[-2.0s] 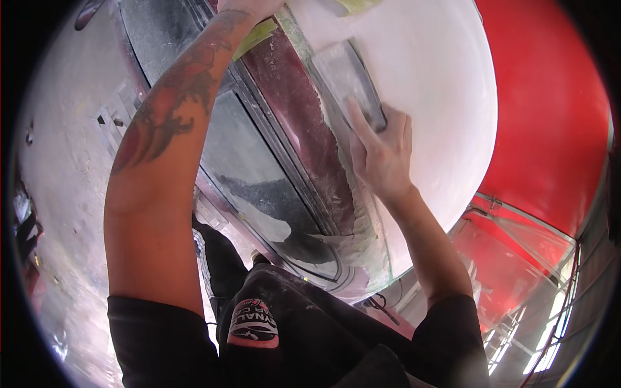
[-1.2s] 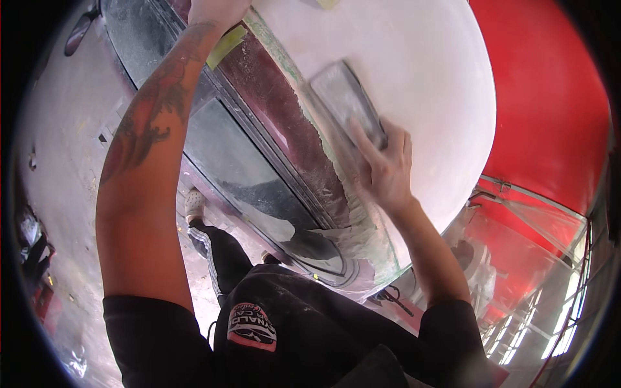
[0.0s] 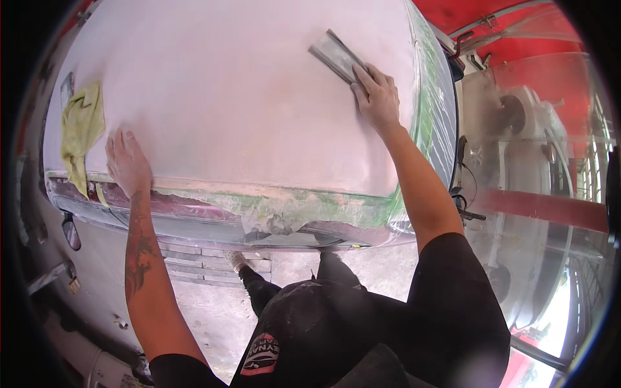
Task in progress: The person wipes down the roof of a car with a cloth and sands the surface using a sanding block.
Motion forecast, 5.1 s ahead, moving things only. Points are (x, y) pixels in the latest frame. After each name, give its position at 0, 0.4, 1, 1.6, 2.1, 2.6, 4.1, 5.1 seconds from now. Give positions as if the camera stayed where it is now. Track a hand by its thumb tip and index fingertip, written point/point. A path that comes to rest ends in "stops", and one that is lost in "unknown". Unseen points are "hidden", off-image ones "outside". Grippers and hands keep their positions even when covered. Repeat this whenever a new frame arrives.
gray sanding block: (349, 66) (358, 115) (397, 73) (403, 49) (389, 31) (387, 24) (365, 15) (383, 70)
right hand: (354, 93)/(353, 73) (369, 134)/(370, 112) (391, 94)/(398, 79) (393, 64)/(401, 55) (384, 48)/(388, 36) (386, 43)/(388, 30) (364, 31)/(363, 17) (382, 87)/(386, 70)

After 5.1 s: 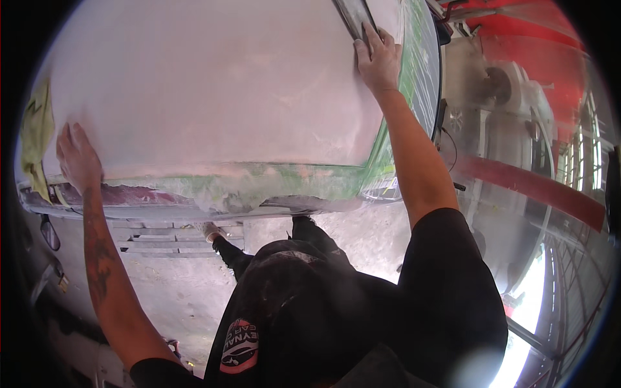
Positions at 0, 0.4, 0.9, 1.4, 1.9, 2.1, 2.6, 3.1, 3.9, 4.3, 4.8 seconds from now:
gray sanding block: (361, 25) (359, 51) (360, 47) (381, 47) (385, 51) (364, 79) (366, 88) (368, 91) (383, 44) (379, 65) (379, 63)
left hand: (76, 126)/(65, 123) (76, 127)/(64, 127) (76, 129)/(63, 128) (78, 127)/(65, 126) (79, 128)/(65, 127) (77, 134)/(63, 134) stops
right hand: (358, 43)/(365, 26) (352, 82)/(358, 60) (354, 77)/(362, 55) (366, 64)/(381, 50) (370, 65)/(388, 54) (356, 89)/(375, 74) (358, 96)/(378, 82) (361, 97)/(381, 79) (372, 53)/(391, 41) (367, 72)/(387, 58) (367, 68)/(388, 54)

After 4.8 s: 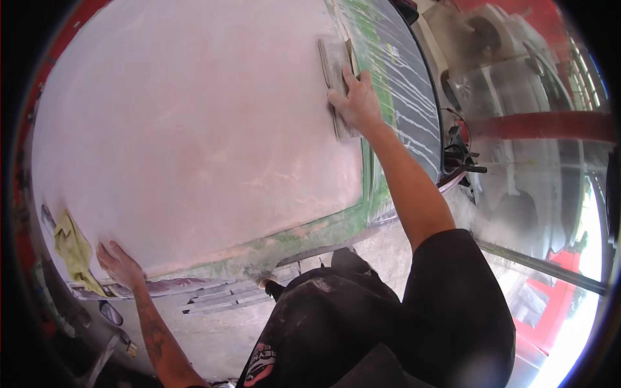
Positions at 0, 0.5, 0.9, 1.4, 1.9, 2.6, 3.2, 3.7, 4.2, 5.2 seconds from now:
gray sanding block: (341, 87) (333, 60) (330, 93) (308, 100) (278, 142) (332, 54) (340, 99) (347, 104) (334, 96) (260, 75)
right hand: (330, 99)/(346, 72) (322, 71)/(337, 48) (322, 97)/(334, 71) (315, 118)/(319, 90) (298, 152)/(288, 127) (325, 79)/(335, 58) (334, 116)/(348, 93) (336, 118)/(351, 95) (328, 113)/(341, 89) (279, 102)/(268, 78)

